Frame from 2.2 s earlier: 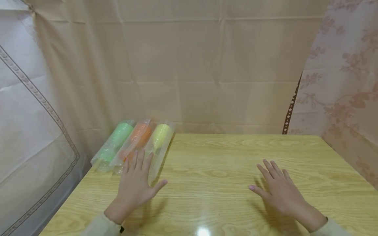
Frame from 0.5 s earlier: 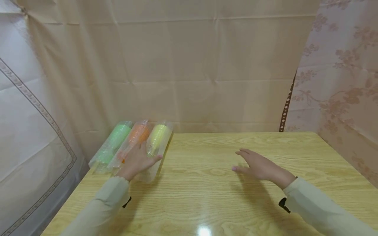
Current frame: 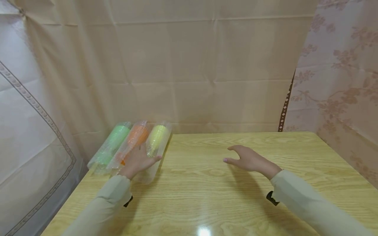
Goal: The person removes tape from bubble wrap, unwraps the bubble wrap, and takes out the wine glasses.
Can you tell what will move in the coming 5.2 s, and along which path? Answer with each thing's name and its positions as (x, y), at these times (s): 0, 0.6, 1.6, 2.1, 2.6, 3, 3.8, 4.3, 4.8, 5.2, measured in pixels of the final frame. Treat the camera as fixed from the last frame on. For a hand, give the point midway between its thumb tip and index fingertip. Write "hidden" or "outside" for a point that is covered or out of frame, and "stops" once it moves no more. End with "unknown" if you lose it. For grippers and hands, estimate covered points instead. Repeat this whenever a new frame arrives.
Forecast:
yellow plastic wine glass: (154, 144) (154, 144) (168, 146) (178, 149) (184, 151) (188, 152) (194, 155) (200, 157) stops
clear bubble wrap sheet: (153, 151) (152, 151) (167, 156) (176, 159) (183, 161) (187, 161) (194, 164) (201, 166) stops
left hand: (153, 149) (153, 152) (164, 156) (173, 158) (179, 161) (183, 162) (191, 165) (196, 168) stops
right hand: (226, 154) (217, 149) (208, 150) (205, 152) (203, 154) (203, 155) (204, 153) (207, 153) (206, 157) (207, 159)

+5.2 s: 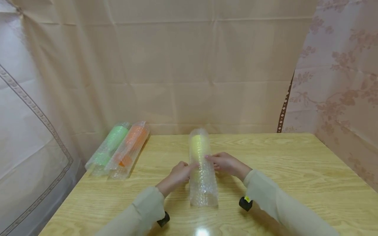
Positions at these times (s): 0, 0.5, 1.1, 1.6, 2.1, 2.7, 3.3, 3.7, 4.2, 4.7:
yellow plastic wine glass: (201, 158) (204, 158) (207, 163) (209, 163) stops
clear bubble wrap sheet: (203, 167) (204, 168) (209, 172) (210, 173) stops
left hand: (194, 166) (201, 169) (204, 171) (211, 178) (213, 178) (212, 177) (211, 178) (211, 178) (211, 177) (210, 174)
right hand: (206, 160) (210, 160) (216, 165) (219, 169) (224, 168) (222, 161) (217, 149) (211, 144) (208, 145) (208, 142)

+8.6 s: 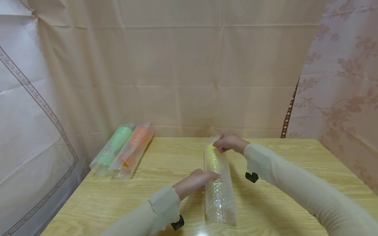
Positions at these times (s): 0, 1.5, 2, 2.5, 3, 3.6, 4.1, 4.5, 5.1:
yellow plastic wine glass: (215, 168) (213, 167) (213, 167) (212, 170) (215, 171) (215, 172) (216, 171) (223, 168) (223, 168)
clear bubble wrap sheet: (219, 178) (217, 178) (217, 179) (217, 179) (219, 180) (225, 182) (229, 184) stops
right hand: (216, 147) (216, 147) (218, 148) (218, 147) (220, 144) (239, 148) (253, 159) (259, 161) (257, 157)

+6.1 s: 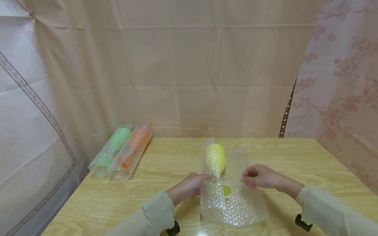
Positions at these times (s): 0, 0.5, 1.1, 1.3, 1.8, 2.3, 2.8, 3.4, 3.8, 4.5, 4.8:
clear bubble wrap sheet: (230, 184) (230, 184) (228, 184) (228, 183) (227, 184) (224, 183) (222, 183) (217, 183) stops
left hand: (214, 180) (213, 180) (202, 177) (199, 172) (208, 172) (210, 186) (203, 196) (190, 208) stops
right hand: (243, 182) (244, 204) (246, 215) (245, 215) (244, 215) (245, 216) (245, 214) (245, 214) (243, 214) (245, 215) (247, 209)

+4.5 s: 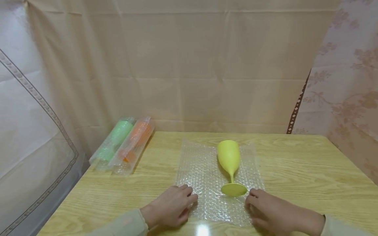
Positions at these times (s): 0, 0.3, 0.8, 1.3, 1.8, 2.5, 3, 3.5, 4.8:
yellow plastic wine glass: (230, 164) (230, 164) (230, 164) (230, 164) (230, 164) (228, 167) (224, 166) (222, 166) (220, 168)
right hand: (249, 217) (251, 210) (249, 178) (241, 157) (238, 147) (232, 144) (227, 145) (219, 147) (218, 148)

